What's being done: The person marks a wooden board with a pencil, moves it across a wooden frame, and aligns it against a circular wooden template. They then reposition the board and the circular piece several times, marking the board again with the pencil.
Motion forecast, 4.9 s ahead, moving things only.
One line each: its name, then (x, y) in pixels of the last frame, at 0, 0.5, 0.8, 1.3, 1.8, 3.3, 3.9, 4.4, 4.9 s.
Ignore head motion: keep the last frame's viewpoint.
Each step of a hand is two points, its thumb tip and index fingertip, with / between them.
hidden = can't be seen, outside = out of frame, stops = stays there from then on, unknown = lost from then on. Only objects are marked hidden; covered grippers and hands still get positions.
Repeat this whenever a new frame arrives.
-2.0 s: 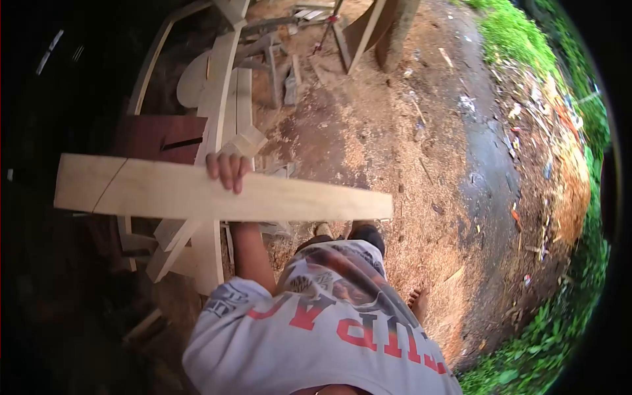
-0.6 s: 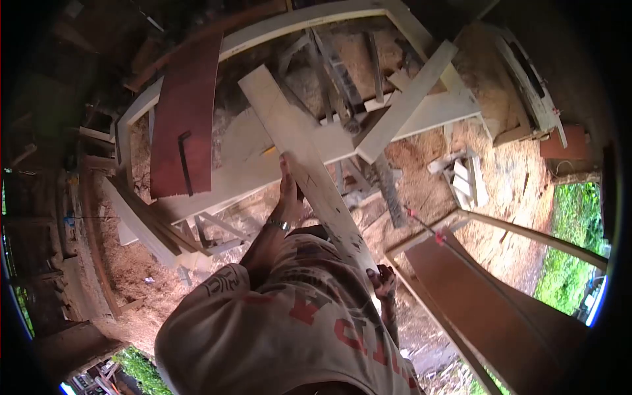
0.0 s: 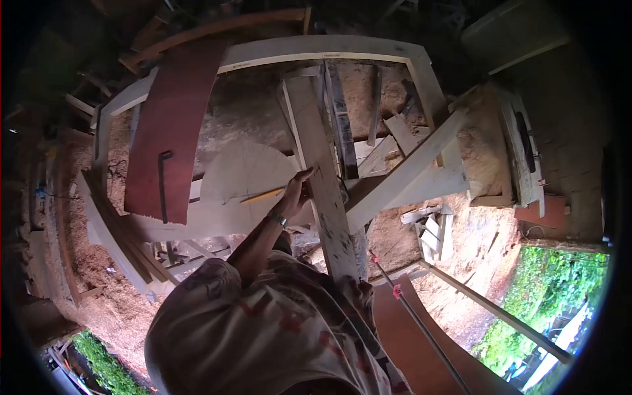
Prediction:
long pale wooden board with pencil lines: (324, 178) (324, 104) (316, 107) (295, 118) (284, 113) (288, 108) (287, 110) (284, 121) (288, 119)
left hand: (311, 169)/(318, 174) (310, 129)/(317, 137) (284, 150)/(291, 155) (259, 173)/(257, 176) (249, 168)/(244, 160) (244, 179)/(247, 159) (245, 178)/(249, 158) (250, 184)/(250, 158) (271, 174)/(257, 149)
right hand: (352, 281)/(354, 280) (329, 159)/(328, 171) (313, 160)/(315, 162) (303, 154)/(307, 154) (297, 128)/(295, 136) (286, 142)/(290, 155) (283, 141)/(289, 153) (299, 141)/(301, 148) (331, 207)/(332, 209)

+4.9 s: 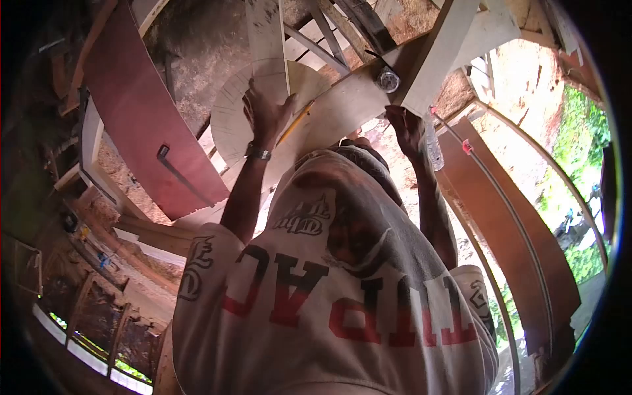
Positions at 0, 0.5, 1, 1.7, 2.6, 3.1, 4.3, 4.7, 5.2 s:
long pale wooden board with pencil lines: (265, 20) (266, 16) (265, 15) (262, 13) (260, 13) (260, 12) (252, 11) (257, 8) outside
left hand: (288, 98)/(251, 80) (290, 97)/(253, 82) (290, 96)/(254, 82) (291, 97)/(253, 83) (290, 98)/(251, 83) (290, 98)/(252, 83) (276, 99)/(241, 86) (281, 96)/(243, 84) (235, 40)/(220, 35)
right hand: (391, 113)/(390, 110) (401, 150)/(400, 148) (401, 149)/(400, 146) (395, 146)/(396, 143) (391, 141)/(392, 137) (391, 143)/(392, 138) (383, 130)/(385, 130) (380, 129)/(380, 127) (361, 8)/(366, 12)

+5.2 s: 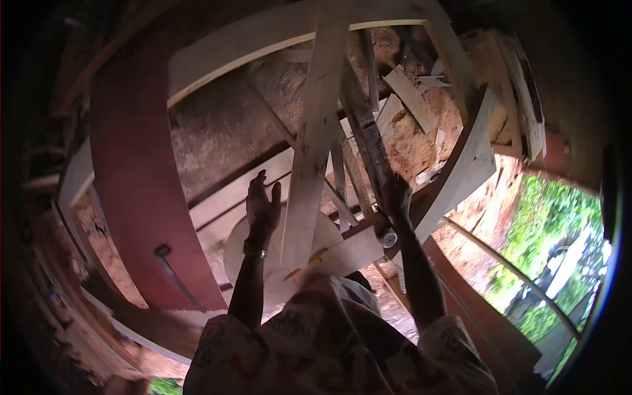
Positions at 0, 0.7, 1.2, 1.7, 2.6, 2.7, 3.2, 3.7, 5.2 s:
long pale wooden board with pencil lines: (318, 123) (326, 86) (325, 83) (323, 83) (309, 90) (306, 92) (289, 98) (295, 95) (360, 135)
left hand: (279, 185)/(263, 170) (333, 28)/(319, 33) (331, 22)/(320, 26) (338, 22)/(324, 27) (332, 22)/(321, 27) (330, 22)/(321, 28) (310, 23)/(302, 25) (329, 21)/(318, 23) (274, 220)/(258, 201)
right hand: (388, 178)/(389, 179) (390, 129)/(387, 138) (386, 132)/(386, 137) (388, 129)/(387, 136) (386, 132)/(386, 138) (387, 130)/(387, 136) (384, 133)/(383, 139) (384, 132)/(386, 137) (385, 142)/(391, 144)

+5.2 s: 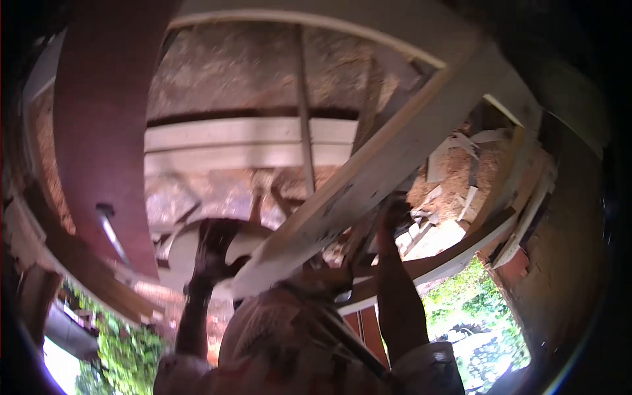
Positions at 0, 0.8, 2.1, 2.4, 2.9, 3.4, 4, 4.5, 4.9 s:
long pale wooden board with pencil lines: (380, 173) (370, 170) (365, 168) (364, 169) (364, 171) (371, 153) (390, 130) (372, 120) (387, 119)
left hand: (247, 256)/(238, 225) (264, 283)/(237, 258) (260, 282)/(243, 264) (260, 282)/(243, 263) (259, 280)/(241, 262) (279, 277)/(251, 255) (376, 186)/(367, 152) (464, 78)/(447, 67) (469, 80)/(452, 70)
right hand: (398, 199)/(401, 204) (401, 201)/(412, 193) (405, 221)/(406, 211) (403, 219)/(407, 210) (399, 218)/(407, 215) (392, 203)/(393, 210) (406, 202)/(397, 206) (411, 206)/(405, 210) (411, 206)/(405, 210)

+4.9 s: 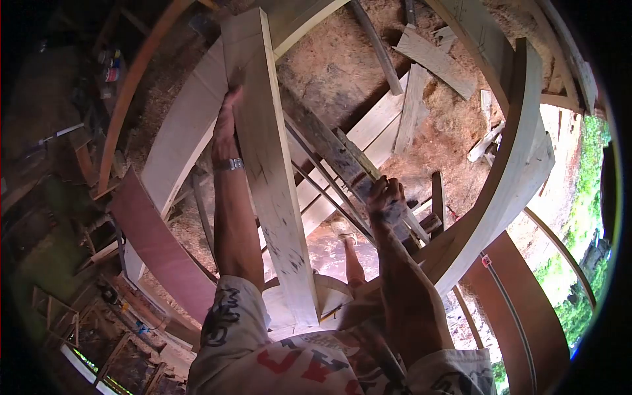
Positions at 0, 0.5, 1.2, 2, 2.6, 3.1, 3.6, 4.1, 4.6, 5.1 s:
long pale wooden board with pencil lines: (267, 160) (266, 160) (267, 160) (279, 216) (292, 259) (299, 283) (296, 280) (296, 283) (297, 270) (294, 253)
left hand: (238, 83)/(245, 82) (234, 86)/(238, 84) (239, 84)/(244, 85) (250, 170)/(233, 153) (295, 297)/(281, 288) (320, 304)/(289, 305) (319, 308)/(292, 305) (318, 308)/(291, 306) (313, 308)/(285, 306) (311, 307)/(283, 302)
right hand: (384, 180)/(385, 186) (385, 179)/(387, 185) (384, 179)/(386, 185) (381, 181)/(384, 187) (376, 184)/(381, 188) (376, 198)/(382, 200) (373, 196)/(380, 196) (371, 193)/(379, 193) (388, 166)/(395, 168) (419, 125)/(425, 129)

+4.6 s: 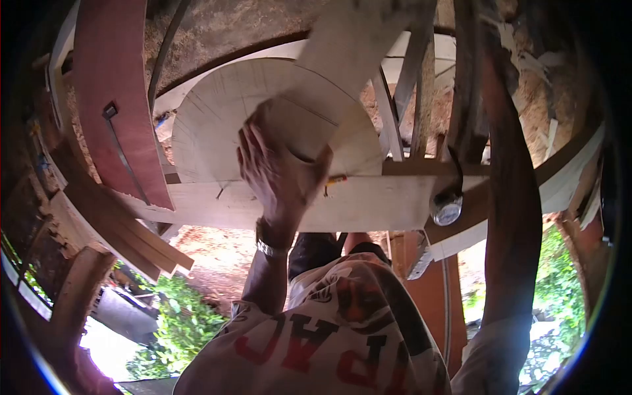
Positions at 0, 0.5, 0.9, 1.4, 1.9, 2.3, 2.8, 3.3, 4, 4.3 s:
long pale wooden board with pencil lines: (355, 39) (381, 8) outside (389, 3) (386, 1) (383, 4) (391, 9) (384, 5) stops
left hand: (316, 146)/(270, 103) (311, 143)/(263, 96) (307, 132)/(262, 90) (318, 133)/(270, 81) (318, 134)/(266, 80) (310, 126)/(267, 82) (320, 136)/(268, 81) (320, 134)/(267, 81) (321, 132)/(268, 81) (304, 122)/(271, 85)
right hand: (492, 60)/(492, 69) (515, 67)/(515, 75) (505, 45)/(506, 51) (392, 59)/(369, 57) (396, 72)/(379, 62) (378, 71)/(370, 60) (375, 75)/(368, 65) (373, 77)/(366, 67) (371, 78)/(362, 70) (367, 77)/(359, 71)

